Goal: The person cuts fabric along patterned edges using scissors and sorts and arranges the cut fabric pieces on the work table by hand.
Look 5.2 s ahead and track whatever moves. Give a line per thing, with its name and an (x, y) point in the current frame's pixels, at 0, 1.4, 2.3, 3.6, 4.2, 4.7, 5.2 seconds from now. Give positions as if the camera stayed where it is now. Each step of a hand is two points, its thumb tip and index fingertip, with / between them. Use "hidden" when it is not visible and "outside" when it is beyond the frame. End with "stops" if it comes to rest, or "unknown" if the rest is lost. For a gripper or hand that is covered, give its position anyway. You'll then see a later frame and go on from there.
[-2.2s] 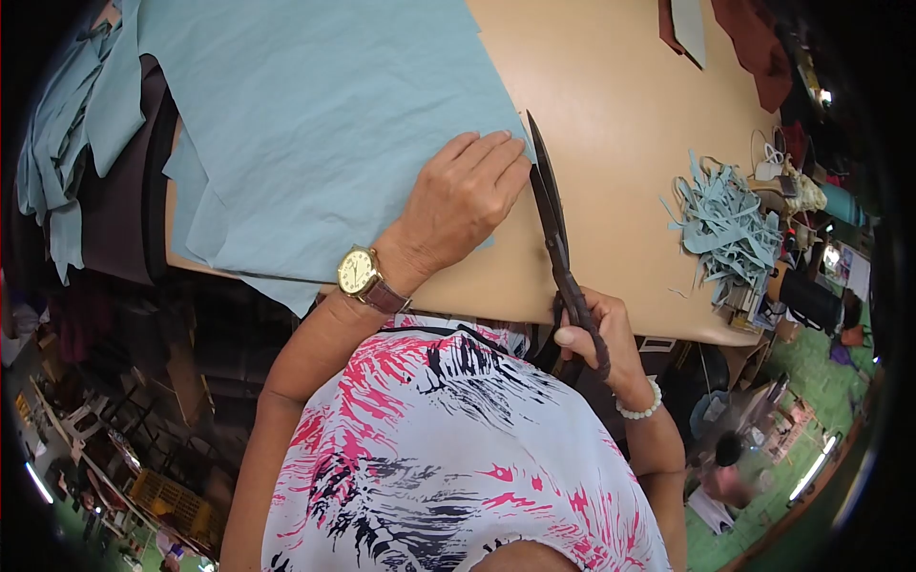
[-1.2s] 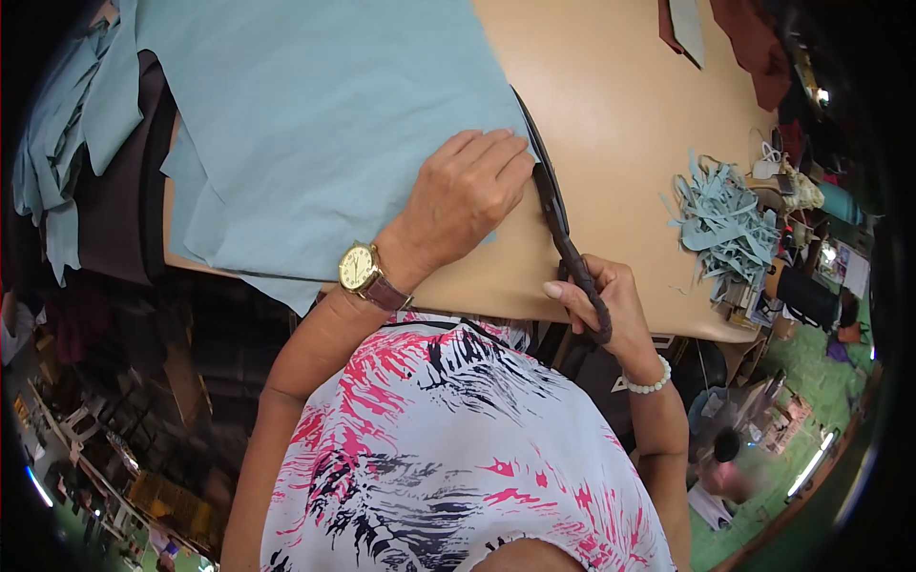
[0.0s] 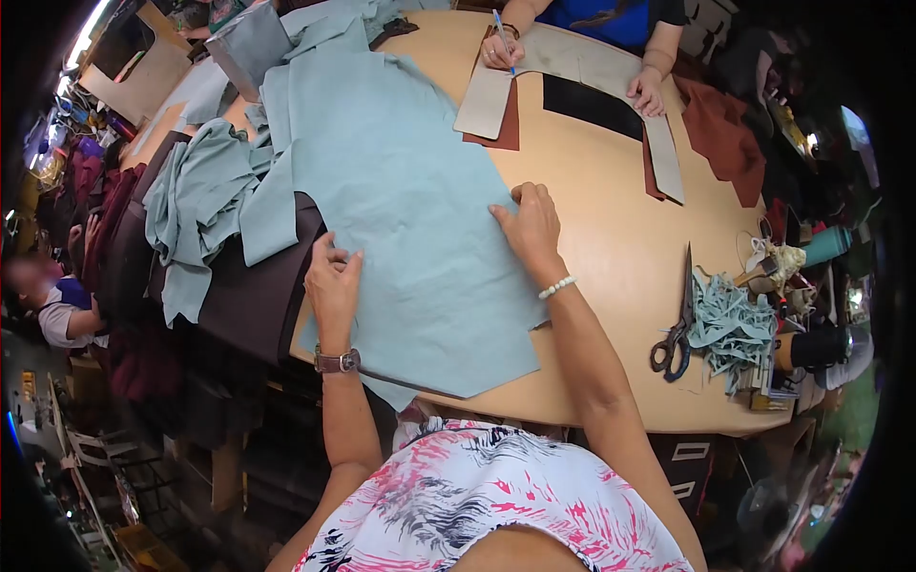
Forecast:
light blue fabric piece: (415, 229) (766, 127) (390, 152) (355, 119) stops
light blue fabric piece with cutout: hidden hidden hidden hidden (208, 174) (209, 183) (211, 154)
left hand: (358, 251)/(331, 236) (692, 308)/(778, 304) (370, 156)/(387, 124) (382, 127)/(364, 103) (208, 123)/(204, 127) (222, 151)/(216, 124) (188, 83)/(188, 81)

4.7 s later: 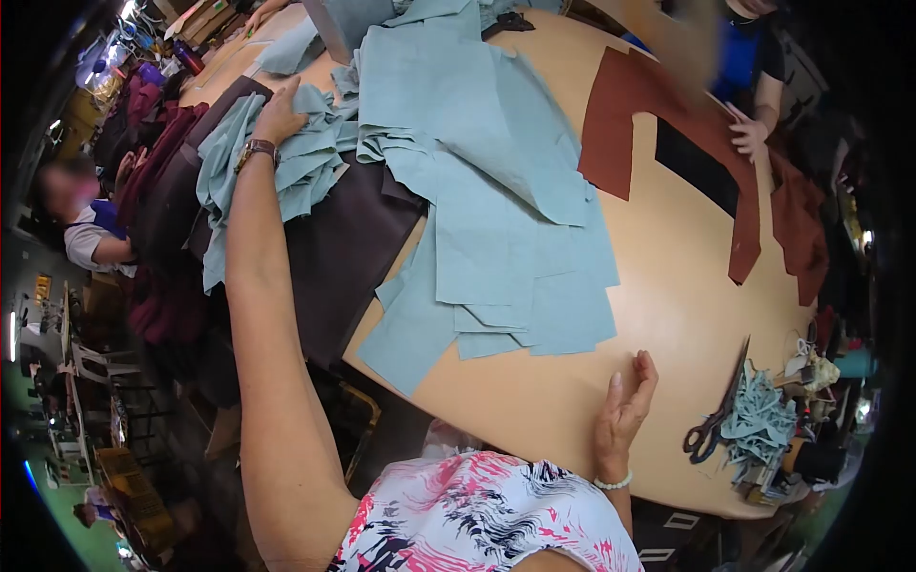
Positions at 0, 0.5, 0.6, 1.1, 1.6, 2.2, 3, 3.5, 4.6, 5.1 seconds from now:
light blue fabric piece with cutout: (279, 143) (289, 114) (275, 88) (527, 271) (587, 218) (643, 310) (619, 333) (672, 347) hidden (508, 240)
left hand: (301, 112)/(298, 79) (275, 28)/(275, 26) outside (751, 158)/(736, 139) outside (699, 208)/(708, 174) (573, 317)/(578, 276) (680, 379)/(714, 362) unknown
right hand: (621, 377)/(644, 354) (620, 378)/(645, 354) (619, 377)/(645, 355) (650, 225)/(711, 159) (686, 263)/(689, 272) (730, 301)/(738, 251) (662, 402)/(661, 380) (723, 424)/(734, 389) unknown

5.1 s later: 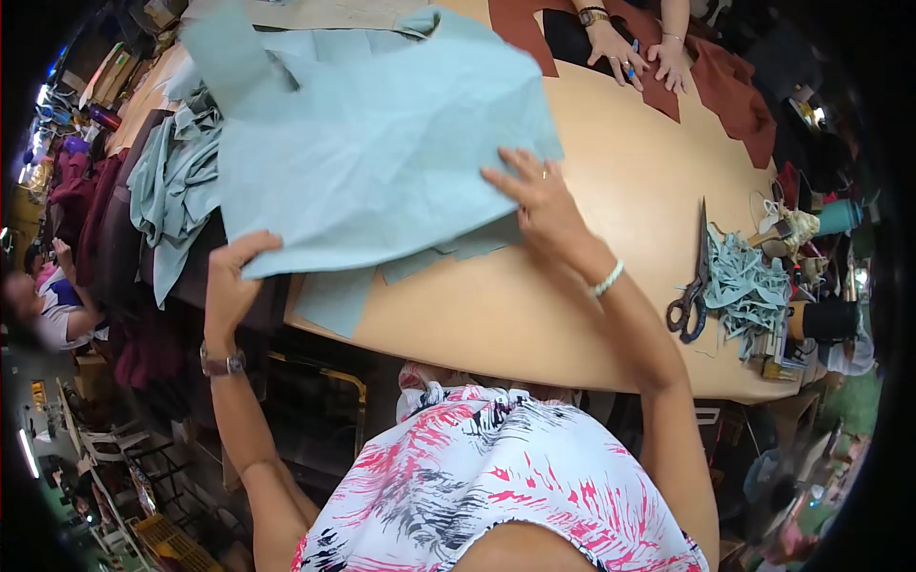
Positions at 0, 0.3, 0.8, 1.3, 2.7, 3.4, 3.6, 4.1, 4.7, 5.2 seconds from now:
large black scissors: (697, 282) (697, 282) (697, 282) (699, 282) (604, 344) (599, 350) (601, 354) (604, 350) (598, 345) (596, 345)
light blue fabric piece with cutout: (386, 150) (408, 197) (427, 218) (420, 227) (434, 240) (439, 252) (441, 255) (447, 257) (450, 264) (452, 266)
left hand: (259, 263)/(273, 240) (291, 267)/(310, 245) (527, 187)/(521, 146) (562, 318)/(574, 296) (571, 326)/(582, 312) (574, 332)/(584, 318) (575, 328)/(586, 315) (574, 328)/(584, 314) (574, 343)/(586, 327) (574, 344)/(586, 328)
right hand: (523, 200)/(487, 170) (524, 300)/(498, 266) (547, 367)/(548, 328) (687, 308)/(694, 308) (576, 425)/(591, 430) (576, 427)/(592, 435) (577, 428)/(593, 439) (584, 434)/(595, 432) (582, 425)/(596, 422) (582, 427)/(594, 422)

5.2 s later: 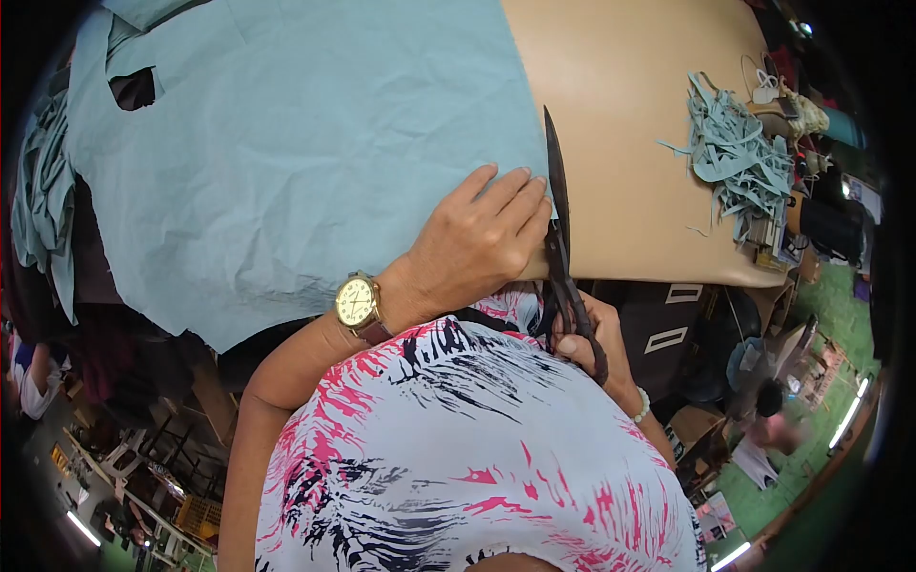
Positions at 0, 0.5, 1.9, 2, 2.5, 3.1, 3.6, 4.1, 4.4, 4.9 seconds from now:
large black scissors: (560, 255) (562, 260) (560, 254) (558, 256) (556, 258) (554, 231) (555, 232) (553, 235) (550, 221) (557, 201)
light blue fabric piece with cutout: (315, 143) (319, 147) (302, 141) (303, 141) (305, 144) (304, 140) (307, 142) (303, 122) (307, 91) (309, 87)
left hand: (523, 226)/(540, 200) (523, 229)/(539, 206) (523, 255)/(539, 232) unknown
right hand: (547, 346)/(564, 331) (550, 346)/(568, 335) (560, 322)/(564, 321) (558, 322)/(563, 322) (548, 325)/(557, 324) (550, 300)/(548, 304) (541, 300)/(550, 305) (533, 301)/(537, 307) (528, 305)/(534, 312) (554, 285)/(553, 299)

